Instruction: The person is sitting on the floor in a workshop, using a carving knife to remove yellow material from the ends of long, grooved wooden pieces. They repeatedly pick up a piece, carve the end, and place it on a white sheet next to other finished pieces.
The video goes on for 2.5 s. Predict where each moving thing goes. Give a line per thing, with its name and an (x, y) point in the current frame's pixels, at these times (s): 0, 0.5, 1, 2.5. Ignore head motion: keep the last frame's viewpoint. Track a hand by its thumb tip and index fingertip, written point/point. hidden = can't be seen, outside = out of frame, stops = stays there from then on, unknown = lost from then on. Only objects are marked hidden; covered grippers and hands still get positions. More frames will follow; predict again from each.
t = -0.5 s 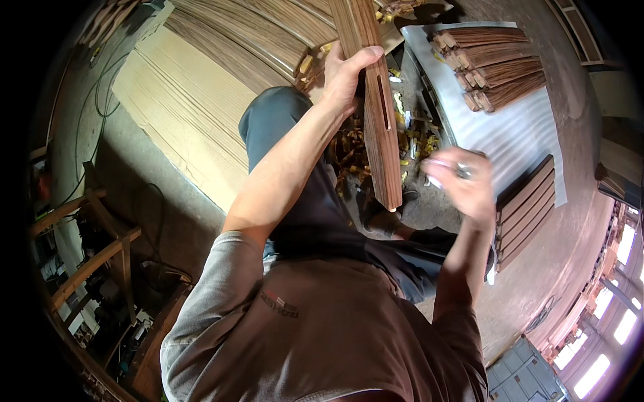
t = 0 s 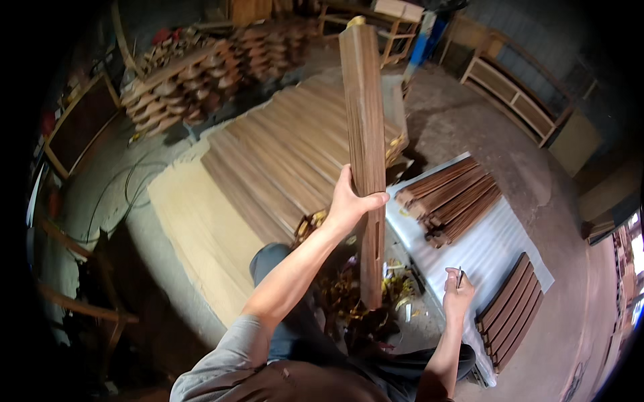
long grooved wooden piece: (369, 171) (368, 215) (337, 224) (329, 224)
small metal carving knife: (459, 277) (509, 266) (431, 257) (399, 282)
left hand: (386, 197)/(368, 168) (342, 225)/(358, 193) (308, 222)/(324, 198) (341, 246)/(367, 236)
right hand: (453, 273)/(448, 273) (487, 255)/(496, 240) (413, 257)/(414, 254) (389, 286)/(386, 287)

